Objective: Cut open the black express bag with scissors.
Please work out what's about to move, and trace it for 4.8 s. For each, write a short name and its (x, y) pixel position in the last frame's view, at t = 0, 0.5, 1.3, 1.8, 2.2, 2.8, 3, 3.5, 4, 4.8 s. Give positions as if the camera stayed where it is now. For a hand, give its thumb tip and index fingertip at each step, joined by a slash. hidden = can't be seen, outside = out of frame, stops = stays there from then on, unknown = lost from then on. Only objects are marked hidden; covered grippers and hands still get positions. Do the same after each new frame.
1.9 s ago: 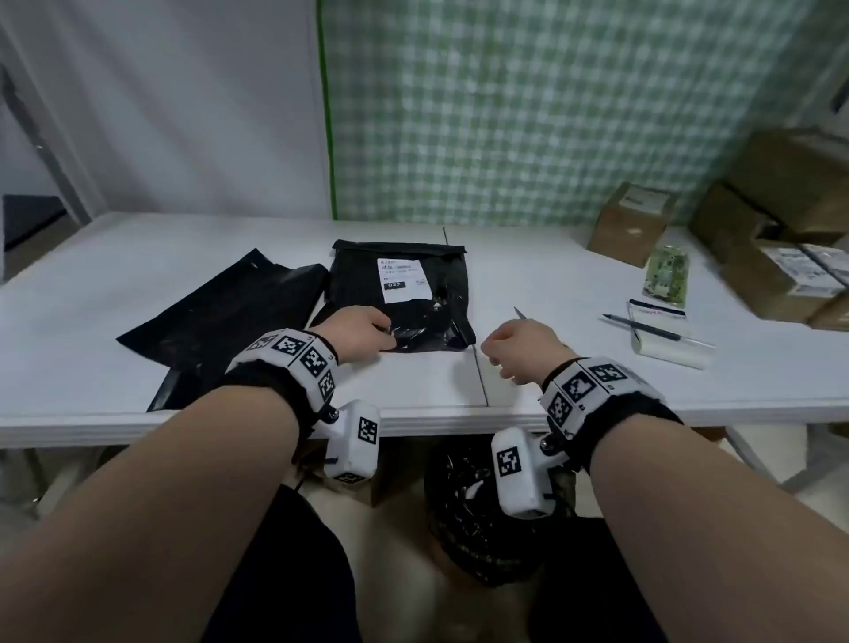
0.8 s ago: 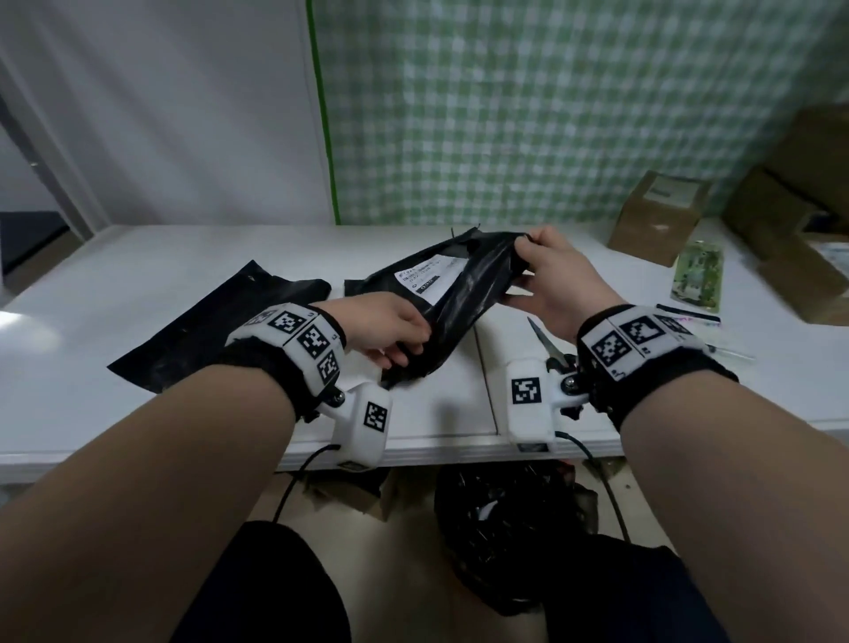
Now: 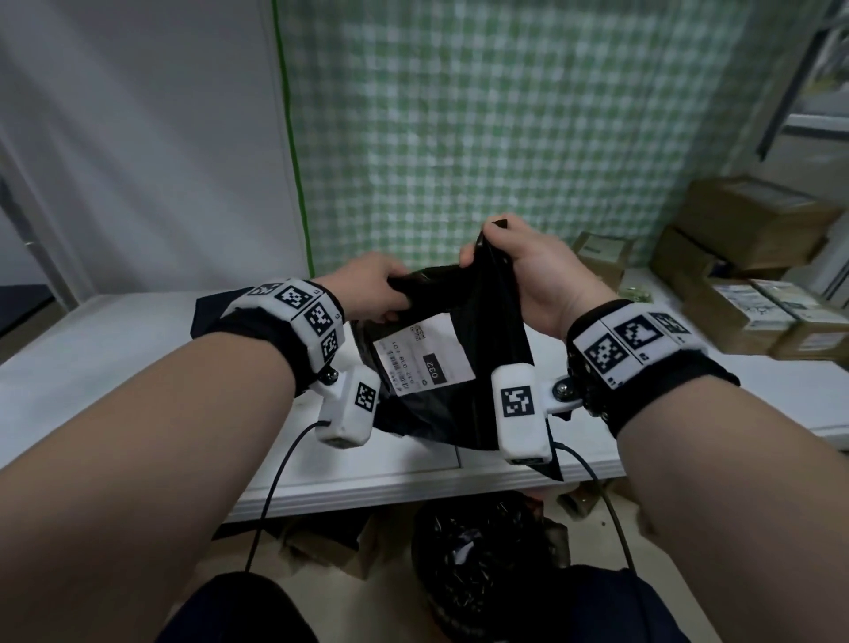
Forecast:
black express bag with white label: (448, 353) (378, 319) (413, 384) (388, 387) (387, 395) (387, 392) (383, 385) (380, 386) (382, 392) (379, 393)
black-handled scissors: (493, 381) (493, 381) (500, 387) (514, 395) (512, 399) (509, 447) (509, 455) (488, 466) (485, 474) (465, 482)
left hand: (408, 303)/(419, 295) (330, 253)/(330, 264) (438, 354)/(437, 357) (447, 443)/(448, 406) (446, 477)/(447, 415) (430, 454)/(435, 450) (432, 444)/(428, 437) (426, 433)/(431, 436) (427, 431)/(454, 418) (429, 445)/(441, 445)
right hand: (482, 226)/(482, 238) (459, 280)/(474, 284) (498, 400)/(503, 409) (524, 411)/(534, 415) (501, 421)/(521, 440) (494, 440)/(511, 462) (493, 441)/(511, 468) (473, 451)/(485, 491) (473, 453)/(483, 500) (450, 461)/(458, 506)

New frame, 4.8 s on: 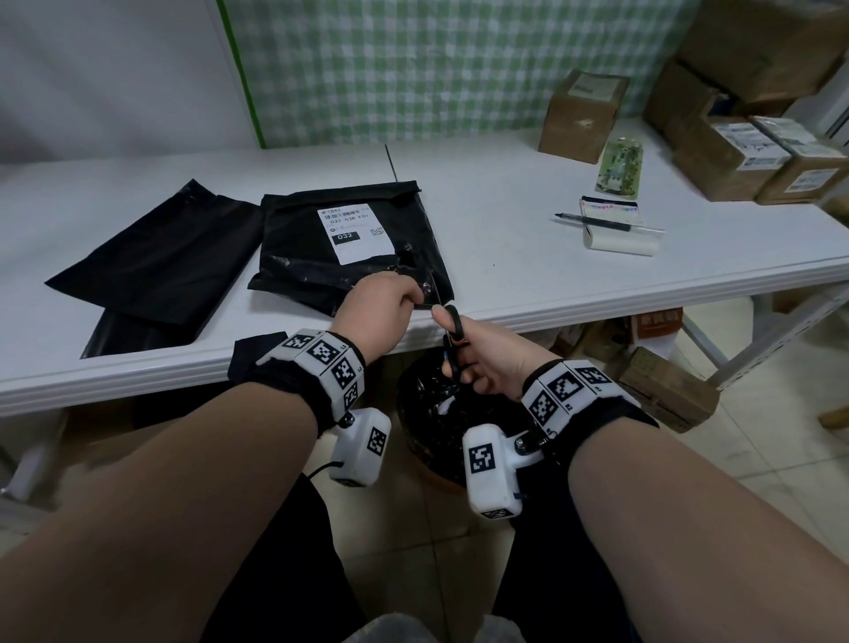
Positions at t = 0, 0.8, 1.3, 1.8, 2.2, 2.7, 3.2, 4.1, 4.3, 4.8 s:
black express bag with white label: (349, 245) (348, 246) (349, 250) (344, 249) (347, 248) (349, 251) (354, 253) (364, 256) stops
black-handled scissors: (446, 322) (450, 328) (446, 312) (438, 310) (437, 303) (436, 300) (437, 296) (454, 289) stops
left hand: (407, 297)/(420, 298) (421, 298)/(432, 300) (420, 304)/(429, 305) (418, 307)/(423, 305) (419, 308)/(424, 305) (420, 311)/(422, 308) (420, 321)/(424, 317) (436, 323)/(427, 257) (432, 294)/(420, 268) (416, 273)/(430, 272)
right hand: (430, 305)/(439, 351) (428, 312)/(436, 346) (423, 297)/(433, 334) (417, 289)/(427, 329) (418, 284)/(427, 327) (411, 285)/(421, 317) (413, 275)/(418, 312) (434, 267)/(442, 302) (437, 268)/(444, 303) (433, 270)/(442, 309)

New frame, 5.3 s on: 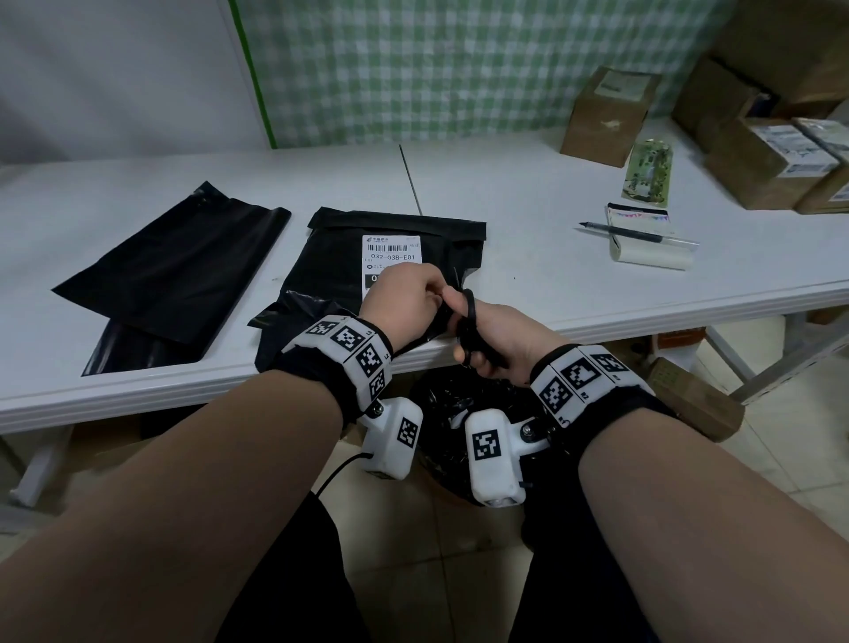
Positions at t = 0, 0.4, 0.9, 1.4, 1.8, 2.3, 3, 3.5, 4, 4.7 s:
black express bag with white label: (374, 272) (375, 271) (375, 273) (375, 276) (374, 280) (376, 282) (377, 284) (379, 285) (378, 286) (353, 266)
black-handled scissors: (466, 313) (473, 313) (467, 314) (469, 312) (471, 304) (474, 302) (476, 298) (484, 295) (488, 287) (538, 271)
left hand: (431, 294)/(445, 295) (432, 293)/(447, 292) (432, 295)/(447, 296) (430, 300)/(442, 302) (432, 310)/(444, 305) (434, 315)/(444, 313) (433, 325)/(443, 321) (432, 328)/(442, 323) (425, 326)/(442, 329) (405, 280)/(420, 275)
right hand: (439, 286)/(451, 327) (446, 286)/(456, 331) (440, 287)/(450, 326) (438, 281)/(450, 324) (447, 274)/(452, 318) (452, 265)/(449, 314) (451, 273)/(456, 312) (462, 269)/(468, 304) (464, 266)/(472, 299) (509, 252)/(517, 289)

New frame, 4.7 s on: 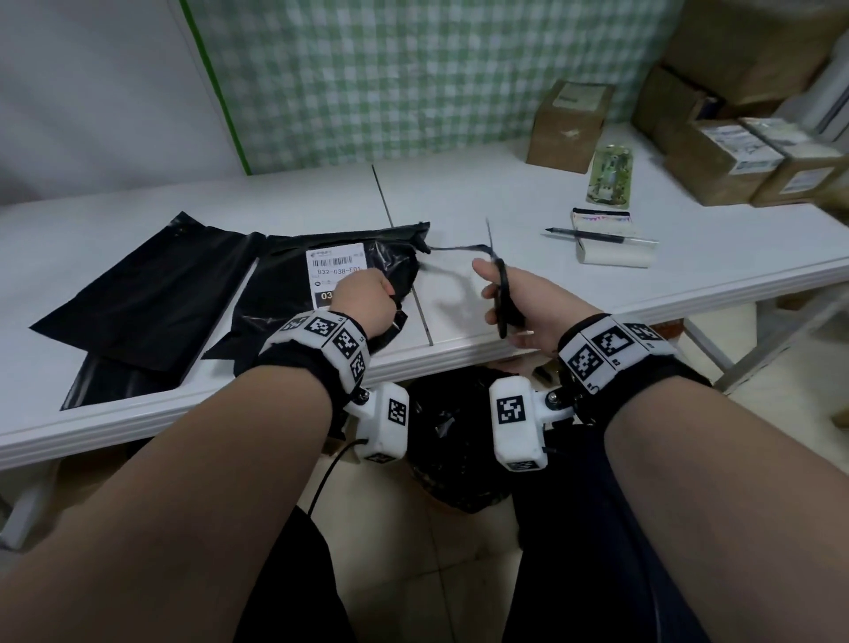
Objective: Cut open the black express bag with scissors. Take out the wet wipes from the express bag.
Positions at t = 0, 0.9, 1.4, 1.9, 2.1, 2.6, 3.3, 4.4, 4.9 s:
black express bag with white label: (325, 285) (308, 276) (305, 270) (311, 265) (312, 266) (307, 279) (323, 296) (318, 288) (311, 287)
black-handled scissors: (500, 278) (523, 245) (486, 226) (470, 212) (471, 226) (460, 226) stops
stack of blue and white wet wipe packs: hidden hidden hidden hidden hidden hidden (352, 303) (329, 292) (334, 302)
left hand: (376, 295)/(392, 289) (361, 285)/(364, 284) (363, 284)/(366, 289) (363, 285)/(368, 295) (367, 284)/(366, 293) (367, 286)/(371, 278) (303, 292)/(340, 295) (326, 312)/(302, 237) (328, 331)/(319, 255)
right hand: (472, 262)/(483, 297) (499, 250)/(522, 276) (464, 243)/(495, 250) (459, 231)/(491, 228) (469, 238)/(493, 237) (391, 259)/(399, 271) (397, 318)/(369, 309) (367, 304)/(383, 313) (346, 277)/(362, 284)

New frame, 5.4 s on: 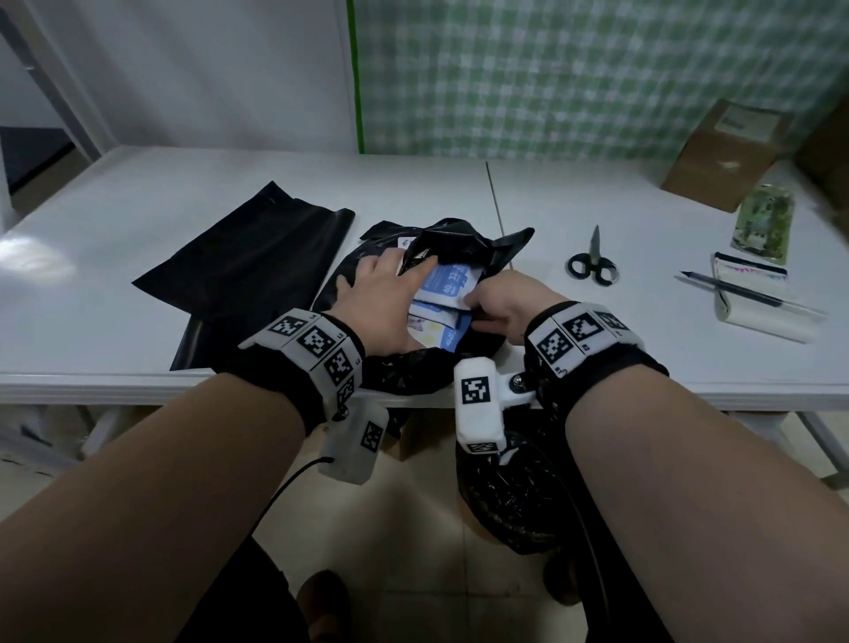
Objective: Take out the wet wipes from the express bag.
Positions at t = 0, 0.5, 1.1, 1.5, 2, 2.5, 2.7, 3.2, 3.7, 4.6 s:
black express bag with white label: (418, 294) (415, 295) (409, 289) (409, 292) (420, 276) (429, 201) (424, 174) (411, 159) (303, 177) (323, 219)
stack of blue and white wet wipe packs: (442, 305) (433, 309) (434, 295) (432, 304) (436, 268) (474, 272) (465, 268) (464, 276) (477, 267) (464, 270)
left hand: (430, 347)/(432, 253) (423, 350)/(426, 258) (435, 342)/(416, 244) (432, 345)/(422, 252) (389, 327)/(405, 240) (374, 282)/(364, 231) (354, 252)/(336, 221) (361, 209)/(350, 211) (366, 191)/(323, 203) (427, 296)/(416, 255)
right hand: (467, 304)/(459, 294) (447, 295)/(451, 293) (447, 305)/(436, 297) (418, 278)/(421, 294) (472, 255)/(469, 247) (519, 247)/(523, 243) (503, 254)/(497, 254) (495, 276)/(497, 273) (508, 266)/(506, 266) (495, 299)/(520, 223)

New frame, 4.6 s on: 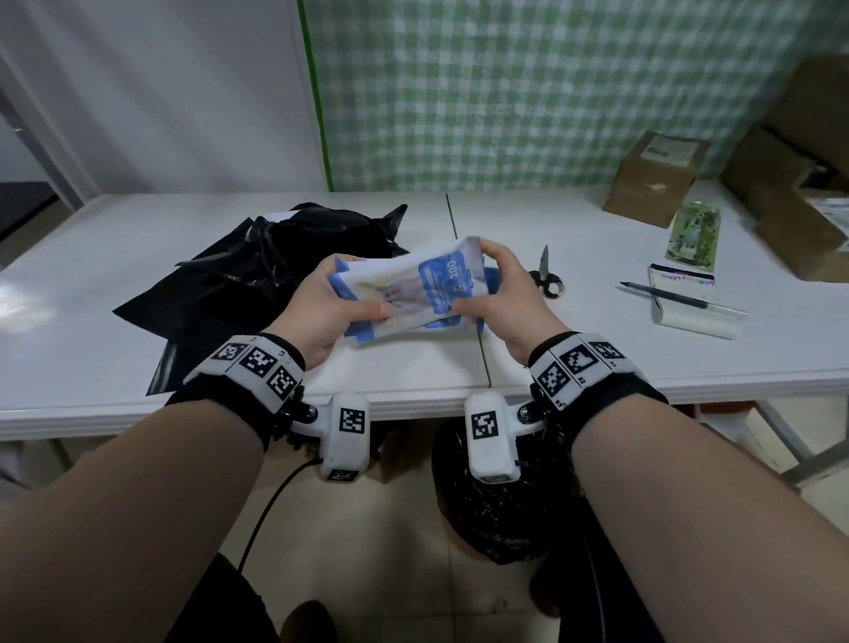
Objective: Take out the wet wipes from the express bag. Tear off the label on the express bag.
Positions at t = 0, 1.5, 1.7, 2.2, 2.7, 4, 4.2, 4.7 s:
black express bag with white label: (292, 255) (292, 255) (292, 255) (292, 255) (292, 255) (336, 258) (316, 258) (324, 252)
stack of blue and white wet wipe packs: (414, 289) (417, 298) (421, 301) (418, 264) (484, 213) (509, 216) stops
left hand: (385, 314)/(374, 279) (409, 326)/(414, 277) (419, 339)/(423, 299) (416, 251)/(415, 262) (444, 219)/(445, 231) (355, 210)/(360, 212) (284, 226)/(274, 218) (321, 298)/(341, 292)
right hand: (445, 313)/(464, 246) (402, 331)/(416, 284) (414, 349)/(416, 309) (430, 282)/(431, 280) (488, 221)/(493, 229) (459, 234)/(469, 232) (426, 262)/(438, 266) (320, 241)/(339, 249)

